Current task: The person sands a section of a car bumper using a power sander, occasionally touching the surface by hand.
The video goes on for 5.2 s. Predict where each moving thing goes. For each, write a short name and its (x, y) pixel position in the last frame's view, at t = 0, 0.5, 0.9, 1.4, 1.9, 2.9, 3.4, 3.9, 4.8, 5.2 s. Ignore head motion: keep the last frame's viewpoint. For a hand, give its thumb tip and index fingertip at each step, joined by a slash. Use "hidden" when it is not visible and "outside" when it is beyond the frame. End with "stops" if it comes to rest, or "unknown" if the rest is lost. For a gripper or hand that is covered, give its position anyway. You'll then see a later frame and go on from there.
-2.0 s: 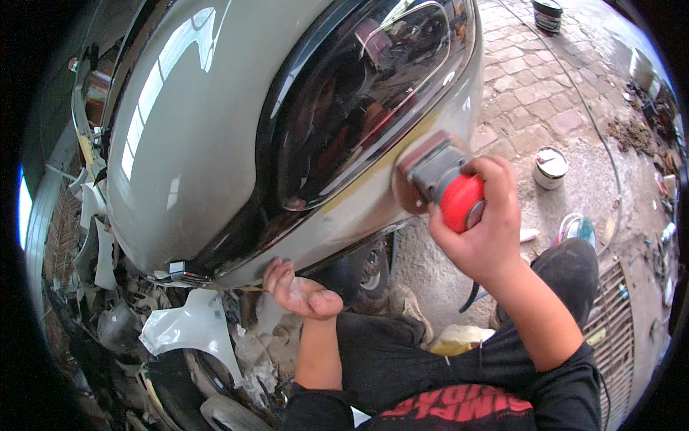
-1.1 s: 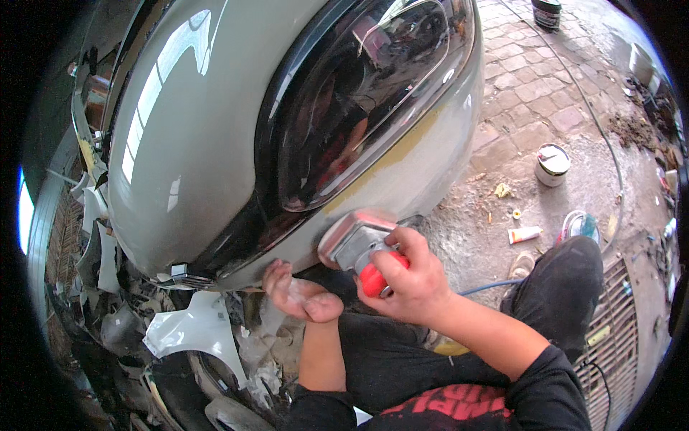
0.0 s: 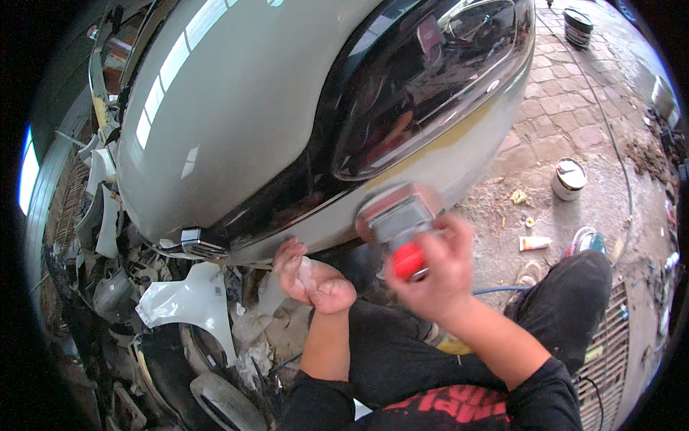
red and grey pneumatic sander: (402, 227) (388, 248) (384, 241) (413, 218) (443, 203) (408, 221) (615, 200) (591, 213) stops
small whitish piece of sandpaper: (306, 273) (298, 275) (296, 273) (296, 273) (293, 276) (289, 274) hidden hidden hidden (372, 248)
left hand: (328, 284)/(297, 257) (316, 289)/(288, 261) (311, 290)/(285, 262) (313, 287)/(291, 260) (303, 294)/(284, 261) (287, 300)/(268, 262) (354, 269)/(347, 243) (422, 254)/(432, 227) (435, 253)/(435, 243) (384, 235)/(389, 233)
right hand: (397, 260)/(418, 233) (387, 286)/(395, 254) (383, 277)/(389, 249) (413, 252)/(429, 223) (432, 234)/(453, 206) (407, 255)/(422, 231) (611, 213)/(638, 203) (589, 223)/(614, 210) (582, 226)/(602, 210) (588, 226)/(603, 211)

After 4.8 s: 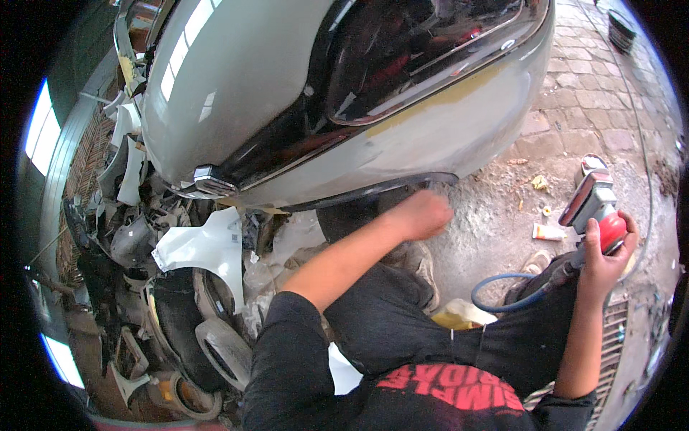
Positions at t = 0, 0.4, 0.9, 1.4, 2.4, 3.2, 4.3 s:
left hand: (444, 220)/(445, 209) (393, 192)/(400, 191) (395, 189)/(394, 183) (402, 186)/(400, 183) (384, 176)/(381, 164) (440, 180)/(432, 170) (403, 181)/(388, 161)
right hand: (593, 223)/(617, 213) (599, 224)/(618, 214) (606, 224)/(622, 214) (612, 219)/(622, 213) stops

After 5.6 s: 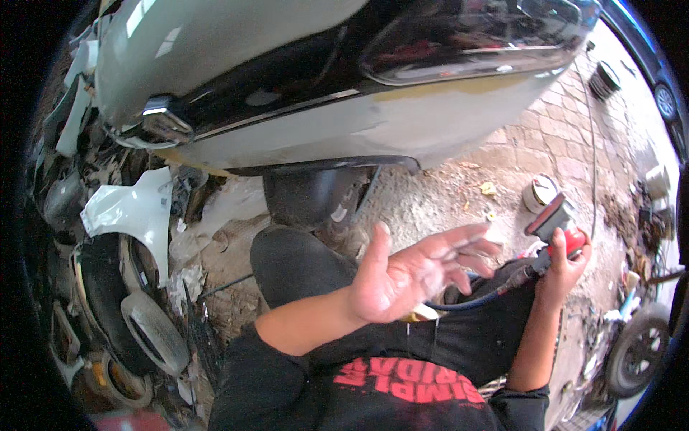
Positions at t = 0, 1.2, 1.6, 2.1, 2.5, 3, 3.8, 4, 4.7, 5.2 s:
small whitish piece of sandpaper: (436, 278) (360, 305) hidden hidden hidden hidden hidden hidden hidden hidden
left hand: (379, 218)/(481, 229) (350, 270)/(407, 315) (274, 319)/(393, 358) (358, 223)/(359, 170) (343, 193)/(367, 158) (336, 187)/(371, 158) (323, 193)/(358, 163) (332, 191)/(364, 163) (324, 191)/(354, 160) (326, 190)/(353, 160)

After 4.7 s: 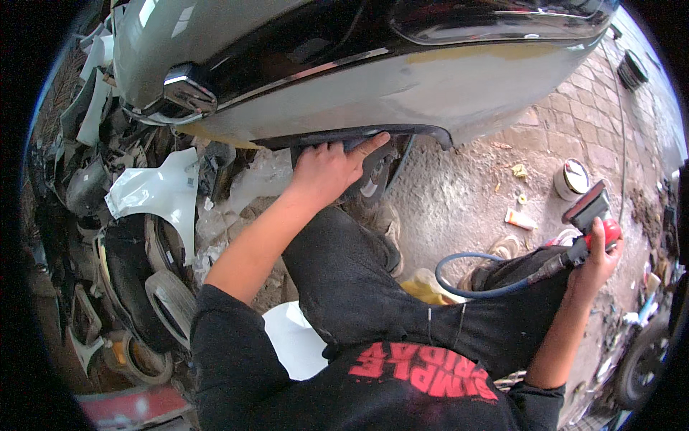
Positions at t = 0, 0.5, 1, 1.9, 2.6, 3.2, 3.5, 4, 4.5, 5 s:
left hand: (356, 163)/(387, 131) (358, 162)/(386, 131) (358, 155)/(385, 125) (486, 298)/(490, 285) unknown
right hand: (601, 220)/(605, 220) (599, 218)/(602, 217) (599, 216)/(604, 215) (594, 217)/(602, 217) (601, 219)/(609, 221) (598, 220)/(609, 220) (594, 220)/(609, 219) (590, 221)/(607, 218) (591, 225)/(607, 222) (579, 228)/(600, 221)

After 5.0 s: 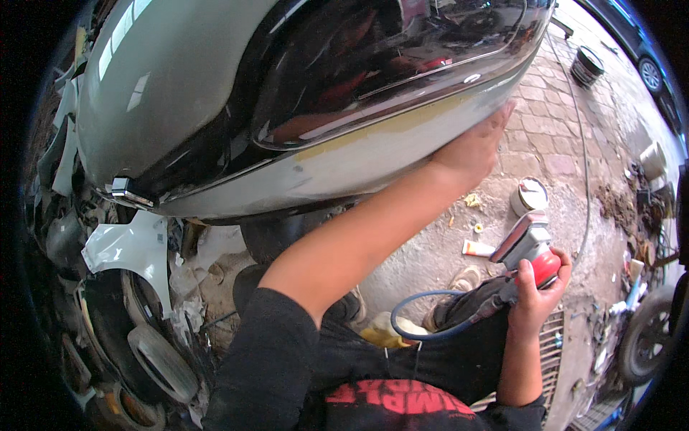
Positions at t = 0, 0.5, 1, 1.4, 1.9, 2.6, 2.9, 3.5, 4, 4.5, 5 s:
red and grey pneumatic sander: (529, 249) (531, 249) (534, 250) (539, 252) (536, 251) (536, 249) (536, 250) (525, 245) (429, 211) (391, 188) (440, 171)
left hand: (485, 162)/(499, 129) (386, 184)/(417, 148) (401, 197)/(422, 179) (380, 188)/(406, 156) (438, 151)/(474, 123) (387, 189)/(417, 151) (356, 201)/(358, 161) (469, 175)/(482, 122) (340, 195)/(319, 164) (336, 203)/(314, 170) (340, 202)/(308, 170)
right hand: (524, 264)/(550, 250) (523, 269)/(553, 250) (529, 265)/(554, 252) (533, 267)/(556, 254) (531, 266)/(555, 254) (532, 265)/(553, 252) (531, 265)/(554, 252) (520, 258)/(548, 244) (427, 244)/(461, 202) (388, 225)/(422, 179) (432, 200)/(475, 165)

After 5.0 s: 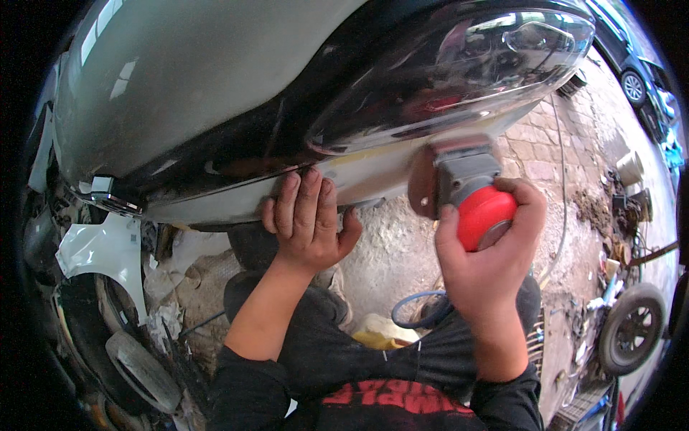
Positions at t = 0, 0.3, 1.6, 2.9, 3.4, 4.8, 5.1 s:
red and grey pneumatic sander: (467, 185) (474, 183) (487, 178) (479, 181) (466, 181) (454, 186) (454, 185)
right hand: (456, 213)/(502, 182) (455, 212)/(505, 182) (472, 202)/(524, 177) (460, 204)/(510, 183) (450, 208)/(500, 183) (436, 213)/(493, 182) (440, 212)/(496, 180)

